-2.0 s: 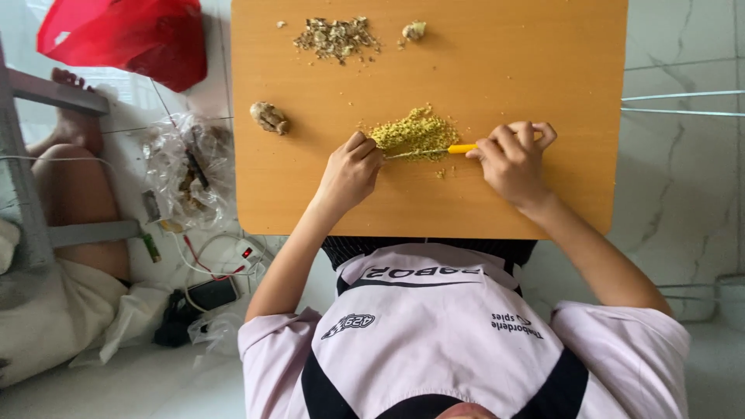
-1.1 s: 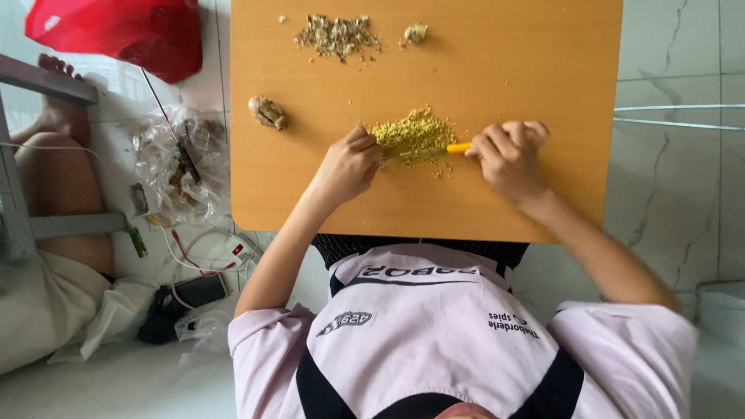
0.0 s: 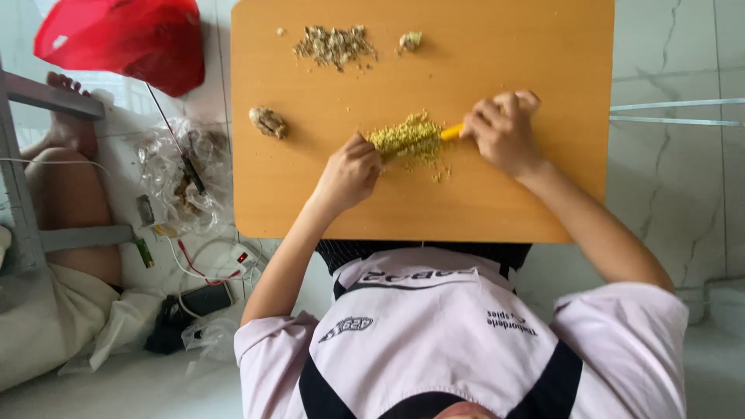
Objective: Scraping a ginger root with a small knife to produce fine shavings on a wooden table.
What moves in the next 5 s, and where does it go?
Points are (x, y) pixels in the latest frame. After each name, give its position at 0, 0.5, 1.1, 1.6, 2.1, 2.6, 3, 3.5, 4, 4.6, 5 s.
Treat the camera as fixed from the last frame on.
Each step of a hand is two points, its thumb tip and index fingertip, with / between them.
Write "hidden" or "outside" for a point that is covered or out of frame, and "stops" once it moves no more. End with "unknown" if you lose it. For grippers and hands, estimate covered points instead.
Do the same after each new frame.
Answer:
small yellow-handled knife: (440, 135) (433, 123) (425, 117) (433, 134) (437, 135) (432, 129) (436, 129) (460, 133) (490, 134) (486, 136) (482, 141)
left hand: (377, 162)/(374, 171) (376, 165)/(378, 173) (374, 169)/(379, 175) (375, 172)/(375, 174) (377, 170)/(378, 172) (378, 175)/(379, 176) (376, 174)/(378, 174) (378, 147)/(379, 148) (408, 99)/(408, 104) (400, 160)/(399, 158) (399, 151)/(406, 148)
right hand: (467, 121)/(470, 126) (447, 103)/(457, 106) (438, 85)/(446, 88) (447, 119)/(468, 120) (458, 112)/(470, 118) (447, 102)/(459, 102) (446, 109)/(458, 106) (481, 127)/(493, 121) (516, 132)/(518, 149) (509, 135)/(513, 154) (507, 136)/(512, 156)

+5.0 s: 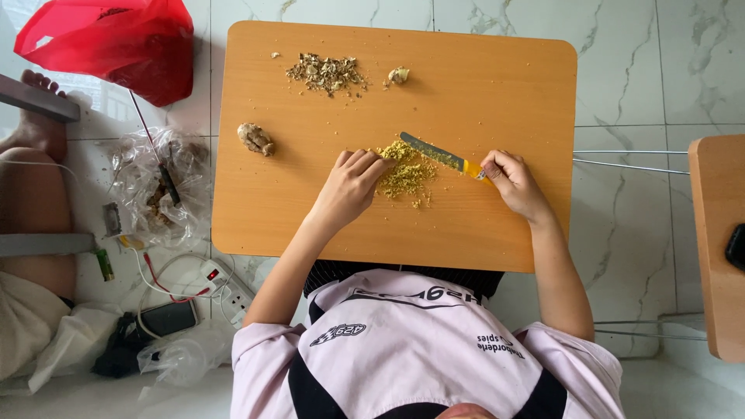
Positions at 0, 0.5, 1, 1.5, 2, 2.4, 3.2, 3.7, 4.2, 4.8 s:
small yellow-handled knife: (460, 164) (459, 163) (460, 162) (465, 151) (455, 139) (442, 150) (450, 150) (474, 134) (464, 149) (446, 157)
small peeled ginger piece: (398, 76) (398, 76) (398, 76) (398, 76) (398, 70) (375, 130) (364, 113) (366, 115) (368, 115) (398, 154)
left hand: (384, 168)/(392, 166) (372, 167)/(390, 166) (373, 169)/(383, 174) (357, 113)/(383, 89) (401, 75)/(398, 58) (385, 142)/(379, 121) (370, 118)/(368, 99) (371, 119)/(369, 100) (374, 121)/(371, 100) (400, 168)/(400, 159)
right hand: (482, 162)/(487, 180) (482, 160)/(484, 178) (482, 160)/(483, 177) (489, 154)/(488, 168) (478, 145)/(488, 155) (467, 147)/(474, 157) (476, 150)/(483, 157) (500, 137)/(505, 142) (485, 150)/(494, 156) (473, 165)/(473, 174)

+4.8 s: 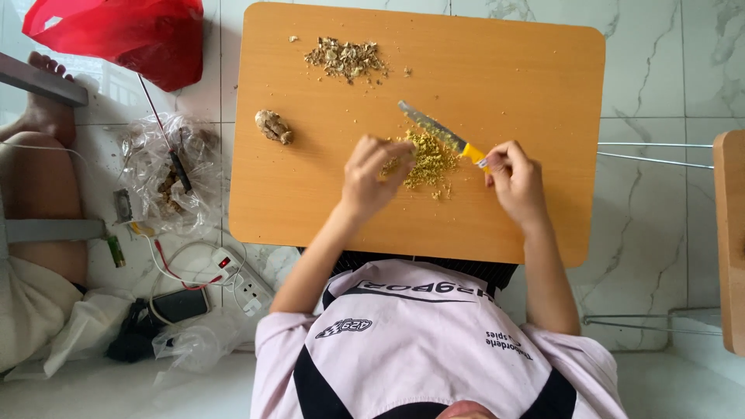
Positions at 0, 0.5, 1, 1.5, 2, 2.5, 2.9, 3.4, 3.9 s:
small yellow-handled knife: (460, 145) (431, 155) (443, 144) (430, 142) (428, 148) (424, 149) (422, 148) (419, 150) (415, 157)
small peeled ginger piece: (410, 142) (434, 175) (424, 177) (420, 161) (415, 162) (414, 169) (413, 168) (408, 163) (407, 163)
left hand: (411, 157)/(412, 148) (438, 184)/(440, 173) (431, 184)/(423, 170) (426, 168)/(415, 161) (424, 168)/(410, 164) (419, 174)/(409, 164) (420, 176)/(407, 164) (416, 171)/(401, 164) (414, 169)/(405, 172)
right hand: (488, 155)/(487, 164) (459, 168)/(460, 176) (464, 169)/(462, 169) (448, 170)/(447, 169) (445, 175)/(444, 173) (439, 176)/(440, 172) (437, 178)/(444, 174) (438, 183)/(427, 169) (434, 190)/(422, 177)

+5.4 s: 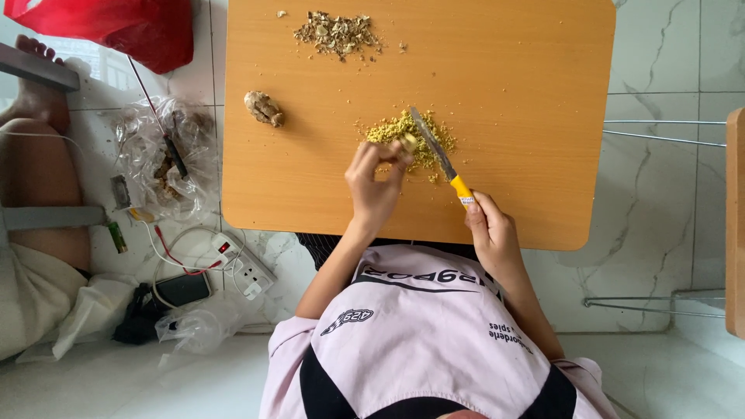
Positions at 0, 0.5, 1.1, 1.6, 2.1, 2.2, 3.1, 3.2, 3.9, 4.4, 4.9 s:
small yellow-handled knife: (451, 173) (442, 167) (437, 172) (441, 170) (430, 171) (429, 171) (431, 171) (426, 173) (442, 179) (431, 178) (434, 180)
small peeled ginger piece: (406, 144) (430, 176) (408, 140) (404, 160) (420, 178) (419, 178) (422, 167) (416, 162) (386, 125) (411, 152) (374, 118)
left hand: (412, 154)/(396, 154) (435, 185)/(421, 180) (415, 154)/(399, 152) (412, 170)/(396, 166) (425, 181)/(419, 169) (423, 180)/(419, 167) (419, 174)/(421, 180) (417, 169)/(417, 175) (382, 133)/(387, 134) (407, 163)/(411, 165) (377, 129)/(374, 126)
right hand: (473, 204)/(459, 195) (462, 197)/(447, 189) (455, 204)/(445, 195) (451, 201)/(461, 184) (437, 199)/(447, 179) (437, 199)/(445, 179) (439, 200)/(448, 194) (437, 201)/(445, 197) (452, 209)/(459, 204) (443, 205)/(449, 202) (445, 208)/(453, 206)

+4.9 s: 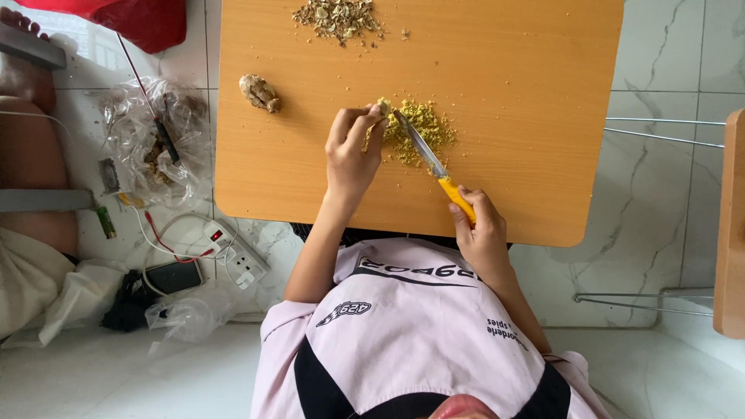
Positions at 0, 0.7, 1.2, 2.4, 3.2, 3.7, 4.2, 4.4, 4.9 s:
small yellow-handled knife: (440, 173) (436, 160) (412, 154) (419, 146) (415, 149) (413, 155) (419, 159) stops
small peeled ginger piece: (382, 107) (417, 170) (391, 166) (396, 165) (400, 156) (403, 156) (388, 138) (408, 165) (411, 163)
left hand: (384, 118)/(382, 115) (419, 176)/(415, 162) (390, 171)/(386, 157) (400, 170)/(393, 157) (402, 160)/(397, 148) (403, 161)/(399, 150) (389, 145)/(385, 138) (408, 167)/(409, 154) (409, 166)/(412, 156)
right hand: (451, 202)/(458, 200) (446, 195)/(435, 173) (434, 182)/(420, 155) (432, 180)/(436, 157) (428, 180)/(438, 167) (426, 183)/(432, 172) (433, 187)/(440, 176) stops

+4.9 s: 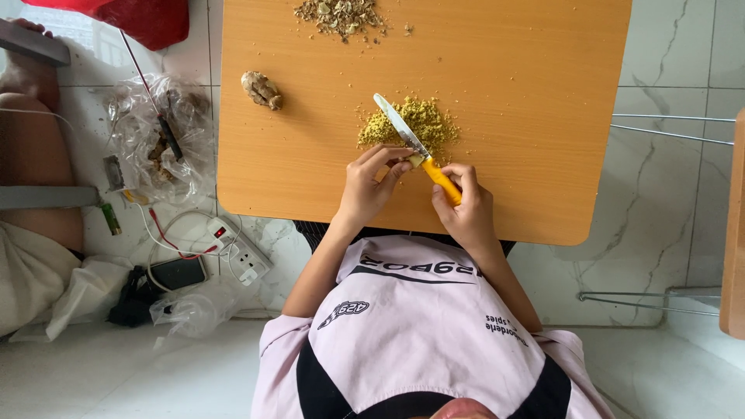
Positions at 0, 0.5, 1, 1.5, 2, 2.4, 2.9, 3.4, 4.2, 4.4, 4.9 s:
small yellow-handled knife: (424, 155) (439, 146) (443, 142) (451, 132) (453, 135) (446, 138) (452, 140) (449, 142) (455, 139) (457, 138) (440, 122)
small peeled ginger piece: (412, 159) (386, 140) (388, 144) (389, 148) (390, 148) (417, 152) (421, 154) (418, 152) (401, 146) stops
left hand: (410, 162)/(413, 152) (391, 146)/(388, 135) (389, 150)/(386, 139) (391, 152)/(388, 142) (393, 155)/(392, 144) (418, 159)/(416, 144) (418, 162)/(420, 149) (414, 157)/(415, 143) (389, 146)/(396, 135) (388, 144)/(400, 138) (383, 139)/(398, 144)
right hand: (436, 184)/(443, 172) (448, 179)/(448, 156) (447, 174)/(449, 148) (455, 160)/(445, 133) (448, 165)/(447, 137) (443, 169)/(455, 133) (452, 172)/(443, 140) (447, 173)/(449, 146) (450, 169)/(441, 147) (454, 166)/(440, 153) (445, 150)/(462, 124)

